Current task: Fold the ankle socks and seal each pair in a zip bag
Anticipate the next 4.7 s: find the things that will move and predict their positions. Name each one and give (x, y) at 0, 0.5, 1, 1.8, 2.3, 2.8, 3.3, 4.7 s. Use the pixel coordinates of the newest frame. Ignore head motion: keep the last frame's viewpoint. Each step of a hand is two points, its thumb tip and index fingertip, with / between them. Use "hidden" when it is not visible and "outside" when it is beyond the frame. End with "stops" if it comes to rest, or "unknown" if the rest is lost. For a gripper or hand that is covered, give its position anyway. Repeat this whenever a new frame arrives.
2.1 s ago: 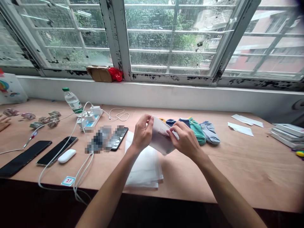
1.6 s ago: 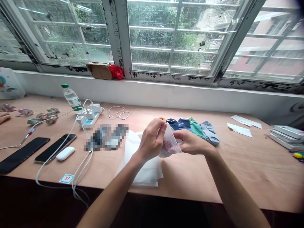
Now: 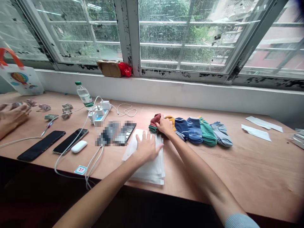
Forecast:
red ankle socks with green cuffs: (155, 122) (154, 121) (156, 119) (156, 119) (156, 119) (156, 119) (158, 117) (178, 157)
frosted zip bag: (146, 155) (142, 149) (142, 148) (140, 146) stops
stack of frosted zip bags: (146, 163) (142, 158) (143, 155) (142, 153) stops
left hand: (162, 145)/(154, 135) (161, 154)/(160, 141) (165, 146)/(162, 139) (176, 133)/(175, 127) (158, 132)/(160, 121) (156, 129)/(156, 122) (156, 114)/(152, 106) (175, 140)/(176, 140)
right hand: (156, 122)/(160, 117) (158, 120)/(158, 117) (171, 130)/(172, 123) (190, 137)/(193, 128) (178, 144)/(174, 141) (173, 145)/(169, 142) (176, 143)/(172, 139) (181, 142)/(181, 140)

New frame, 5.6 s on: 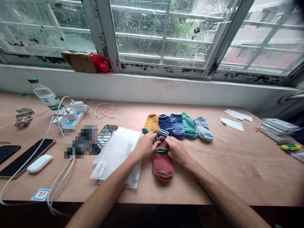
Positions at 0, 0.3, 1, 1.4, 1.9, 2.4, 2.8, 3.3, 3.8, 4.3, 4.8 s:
left hand: (159, 142)/(157, 143) (158, 141)/(158, 142) (167, 147)/(164, 148) (160, 138)/(157, 140) (161, 142)/(161, 140) (161, 140)/(159, 142) (159, 144)/(157, 143) (163, 144)/(160, 143) (159, 143)/(157, 143) (163, 142)/(160, 141) (158, 145)/(158, 138)
right hand: (170, 146)/(165, 147) (168, 148)/(161, 145) (170, 145)/(164, 138) (170, 147)/(163, 147) (170, 147)/(164, 146) (170, 148)/(163, 146) (170, 148)/(165, 147) (170, 147)/(162, 145) (170, 148)/(163, 146) (170, 149)/(163, 144) (171, 151)/(164, 148)

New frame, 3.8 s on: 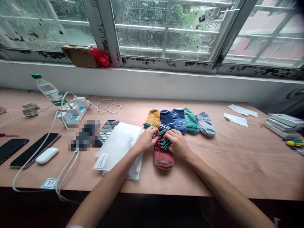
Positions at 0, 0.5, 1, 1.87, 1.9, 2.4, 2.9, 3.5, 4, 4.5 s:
red ankle socks with green cuffs: (163, 153) (163, 153) (163, 154) (162, 155) (162, 155) (157, 142) (163, 135) (162, 138) (162, 135) (173, 128)
frosted zip bag: (120, 148) (120, 148) (120, 148) (120, 148) (120, 148) (120, 148) (120, 148) (124, 149) (128, 147) (150, 128)
left hand: (160, 137)/(158, 137) (164, 136)/(161, 136) (159, 139)/(159, 133) (168, 149)/(166, 129) (167, 150)/(166, 131) (158, 133)/(161, 130) (141, 143)/(134, 146) (140, 138)/(136, 142) (139, 128)/(137, 134) (162, 125)/(161, 130)
right hand: (171, 142)/(163, 141) (171, 143)/(164, 139) (172, 145)/(165, 143) (170, 144)/(165, 140) (170, 144)/(165, 140) (164, 139)/(163, 131) (165, 133)/(164, 129) (164, 140)/(161, 134) (164, 144)/(160, 133) (170, 133)/(169, 125)

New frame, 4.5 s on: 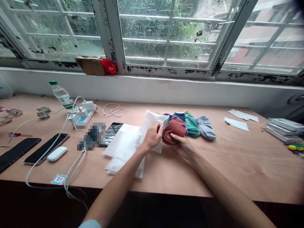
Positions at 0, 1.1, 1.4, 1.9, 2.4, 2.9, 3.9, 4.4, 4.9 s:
red ankle socks with green cuffs: (174, 130) (174, 131) (175, 130) (175, 133) (174, 135) (176, 132) (164, 131) (168, 137) (169, 137)
frosted zip bag: (152, 129) (152, 133) (152, 132) (156, 138) (156, 139) (157, 136) (161, 132) (169, 138) (169, 138)
left hand: (163, 127)/(163, 132) (168, 131)/(166, 134) (171, 132)/(168, 136) (169, 132)/(167, 136) (171, 134)/(169, 136) (173, 136)/(171, 138) (177, 139)/(174, 142) (163, 123)/(163, 125) (164, 123)/(164, 124)
right hand: (171, 135)/(170, 128) (164, 141)/(164, 134) (168, 136)/(167, 134) (170, 137)/(168, 134) (168, 140)/(170, 135) (172, 136)/(172, 135) (167, 128)/(162, 132) unknown

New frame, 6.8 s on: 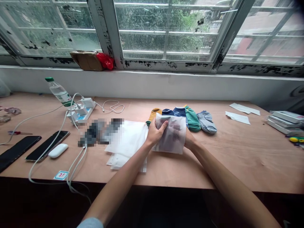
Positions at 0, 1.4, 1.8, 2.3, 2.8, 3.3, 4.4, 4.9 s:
red ankle socks with green cuffs: (170, 132) (173, 133) (169, 129) (166, 129) (163, 131) (163, 127) (158, 129) (159, 129)
frosted zip bag: (170, 134) (175, 135) (171, 129) (167, 129) (164, 131) (164, 128) (159, 131) (160, 131)
left hand: (169, 122)/(165, 121) (176, 132)/(172, 125) (168, 120)/(167, 118) (156, 114)/(159, 115) (151, 114)/(153, 116) (159, 124)/(157, 127) (169, 147)/(168, 146) (168, 148)/(169, 147)

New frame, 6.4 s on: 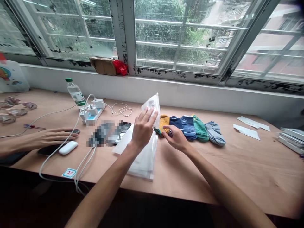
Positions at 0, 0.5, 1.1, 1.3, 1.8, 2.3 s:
red ankle socks with green cuffs: (151, 113) (153, 124) (154, 121) stops
frosted zip bag: (151, 113) (154, 124) stops
yellow ankle socks with green cuffs: (163, 124) (165, 123) (170, 123) (177, 129) (162, 148) (166, 151)
left hand: (150, 123)/(159, 113) (155, 135)/(158, 124) (164, 138)/(156, 120) (172, 133)/(166, 117) (169, 137)/(164, 140) (168, 139)/(166, 139)
right hand: (164, 132)/(162, 127) (164, 134)/(161, 131) (177, 120)/(176, 119) (183, 120)/(182, 118) (170, 141)/(171, 136) (171, 141)/(169, 137)

